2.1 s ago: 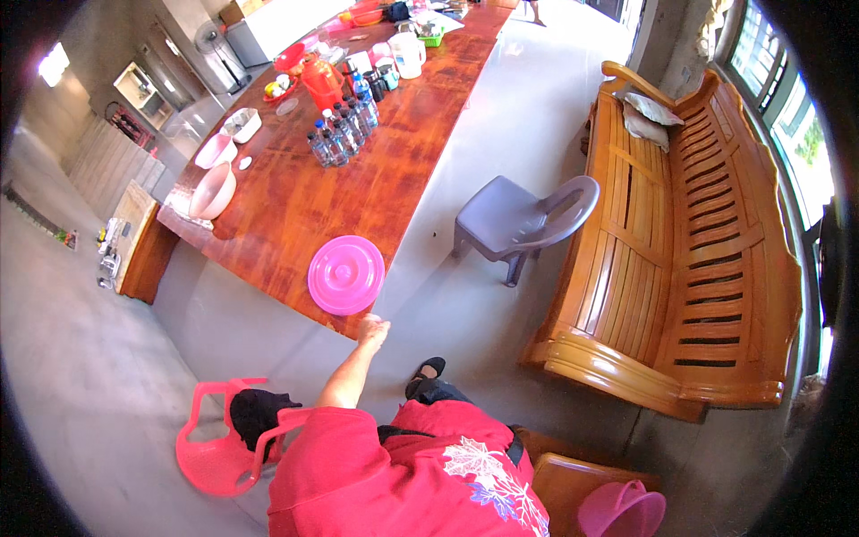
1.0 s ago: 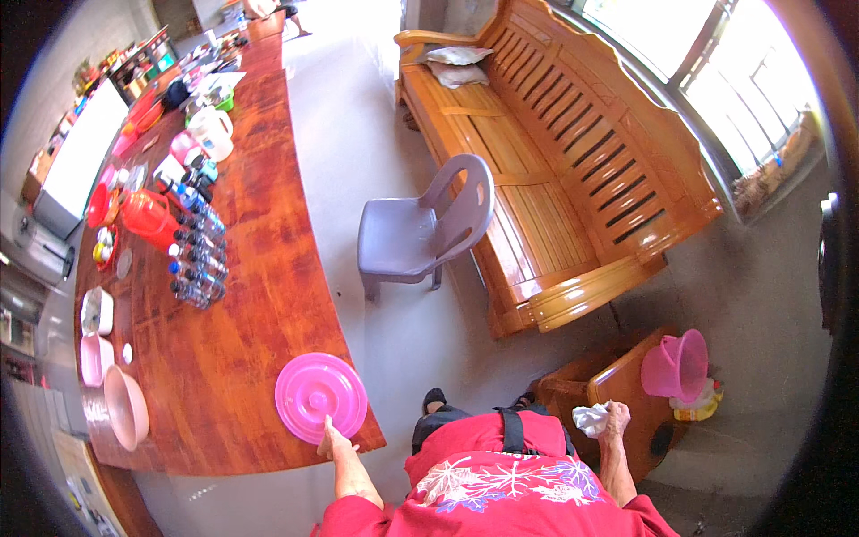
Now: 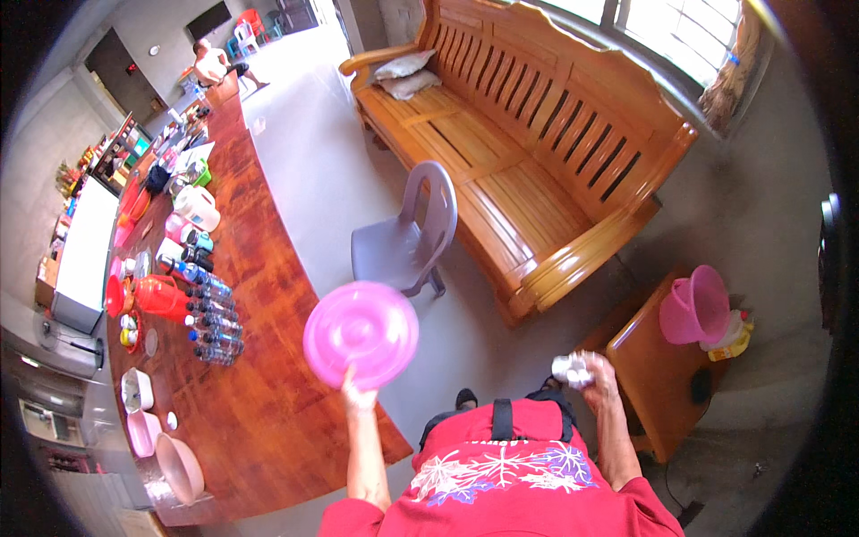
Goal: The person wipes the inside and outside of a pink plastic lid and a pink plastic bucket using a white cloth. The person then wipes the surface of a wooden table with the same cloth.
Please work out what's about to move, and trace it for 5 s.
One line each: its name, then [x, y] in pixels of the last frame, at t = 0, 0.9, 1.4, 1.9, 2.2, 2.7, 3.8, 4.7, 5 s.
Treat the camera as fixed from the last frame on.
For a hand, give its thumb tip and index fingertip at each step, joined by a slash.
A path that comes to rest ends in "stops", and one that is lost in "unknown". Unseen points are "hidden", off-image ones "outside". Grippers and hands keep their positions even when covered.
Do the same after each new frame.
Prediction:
pink plastic lid: [361, 336] [582, 283] [633, 271] [650, 272] [633, 269] [609, 245] [617, 251] [594, 233] [614, 258]
white cloth: [572, 371] [582, 307] [632, 303] [665, 270] [635, 296] [622, 244] [639, 219] [574, 318] [648, 259]
left hand: [353, 365]/[356, 353] [552, 320]/[544, 300] [616, 307]/[603, 286] [632, 308]/[623, 286] [612, 297]/[602, 275] [584, 270]/[576, 249] [583, 276]/[586, 260] [565, 249]/[559, 230] [578, 257]/[578, 245]
right hand: [585, 359]/[580, 351] [590, 320]/[589, 297] [637, 325]/[633, 312] [661, 287]/[666, 265] [634, 311]/[637, 294] [610, 268]/[612, 248] [629, 227]/[637, 206] [587, 314]/[581, 307] [648, 269]/[658, 256]

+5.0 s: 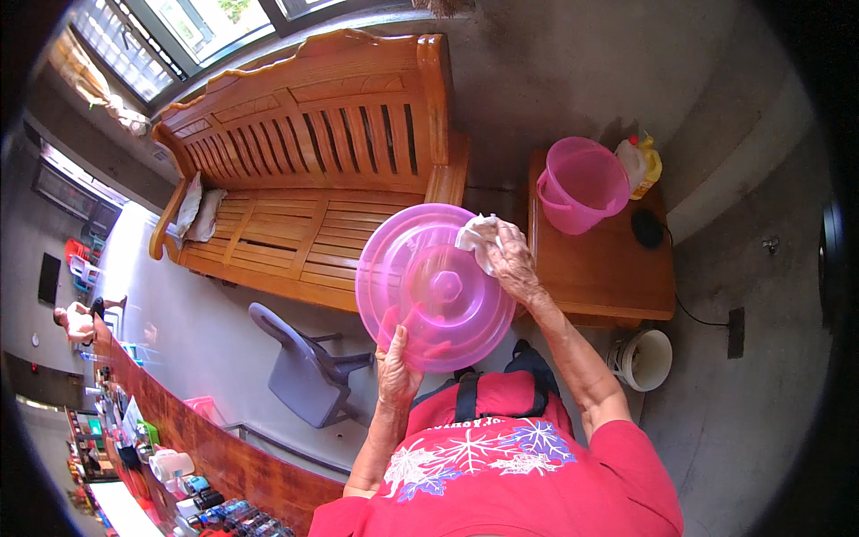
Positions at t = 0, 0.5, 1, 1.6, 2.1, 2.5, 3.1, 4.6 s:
pink plastic lid: [436, 287] [431, 293] [428, 286] [399, 270] [411, 264] [441, 240] [593, 201] [578, 181]
white cloth: [479, 238] [423, 323] [392, 282] [469, 301] [451, 281] [503, 315] [609, 282] [592, 248]
left hand: [399, 328]/[395, 305] [375, 332]/[396, 309] [360, 331]/[393, 301] [351, 308]/[372, 288] [370, 298]/[379, 283] [386, 283]/[394, 267] [538, 208]/[531, 204] [540, 202]/[536, 206]
right hand: [486, 249]/[487, 223] [441, 324]/[425, 308] [387, 331]/[371, 304] [479, 296]/[469, 282] [453, 309]/[438, 287] [508, 294]/[505, 296] [609, 255]/[605, 259] [593, 225]/[589, 233]

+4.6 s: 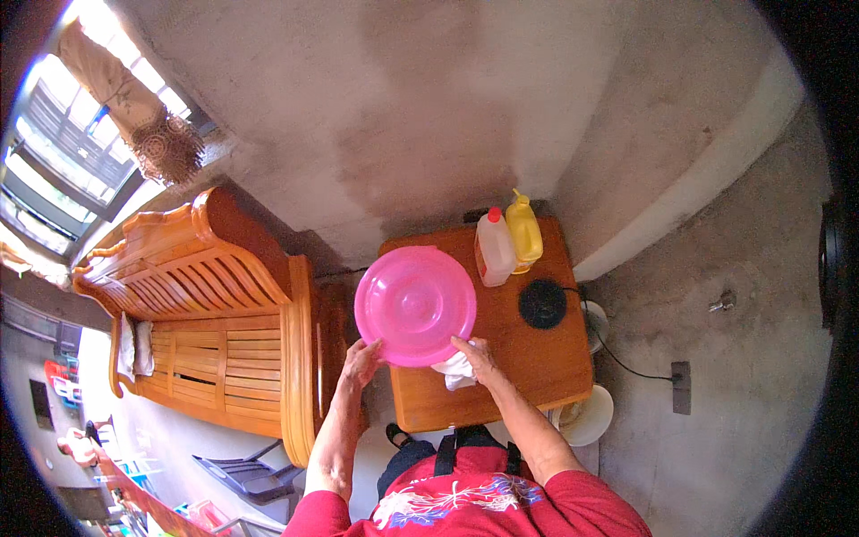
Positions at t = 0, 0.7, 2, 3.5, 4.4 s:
pink plastic lid: [415, 305] [432, 277] [440, 249] stops
white cloth: [456, 368] [560, 373] [511, 315] [543, 343] [423, 409]
left hand: [378, 338]/[380, 337] [385, 302]/[385, 305] [434, 427]/[396, 417] [433, 420]/[401, 404] [387, 402]/[415, 399]
right hand: [453, 341]/[453, 347] [574, 366]/[565, 355] [493, 324]/[497, 302] [528, 357]/[542, 339] [434, 432]/[424, 417]

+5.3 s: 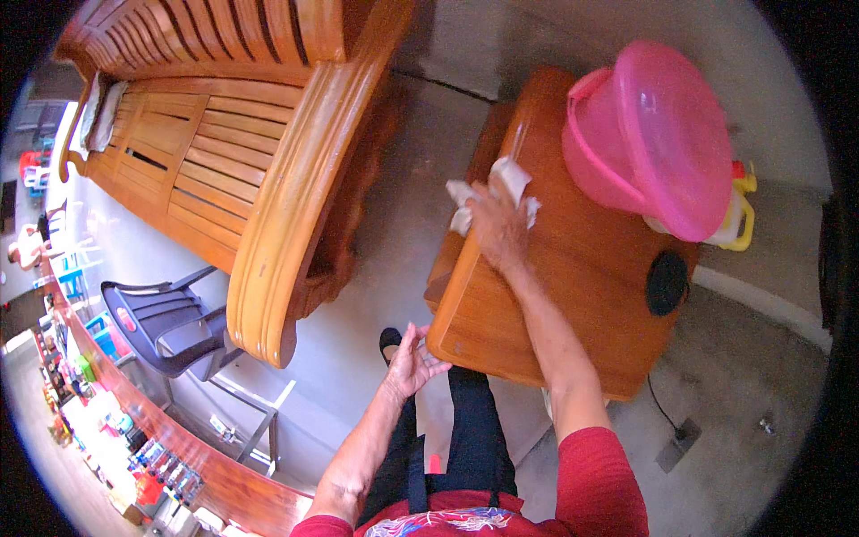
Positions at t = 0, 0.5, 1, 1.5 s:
white cloth: [494, 195] [464, 337] [633, 337] [559, 379]
left hand: [411, 324]/[433, 328] [407, 311]/[423, 317] stops
right hand: [475, 214]/[471, 204] [472, 362]/[463, 341] [609, 344]/[635, 338] [549, 356]/[547, 369]

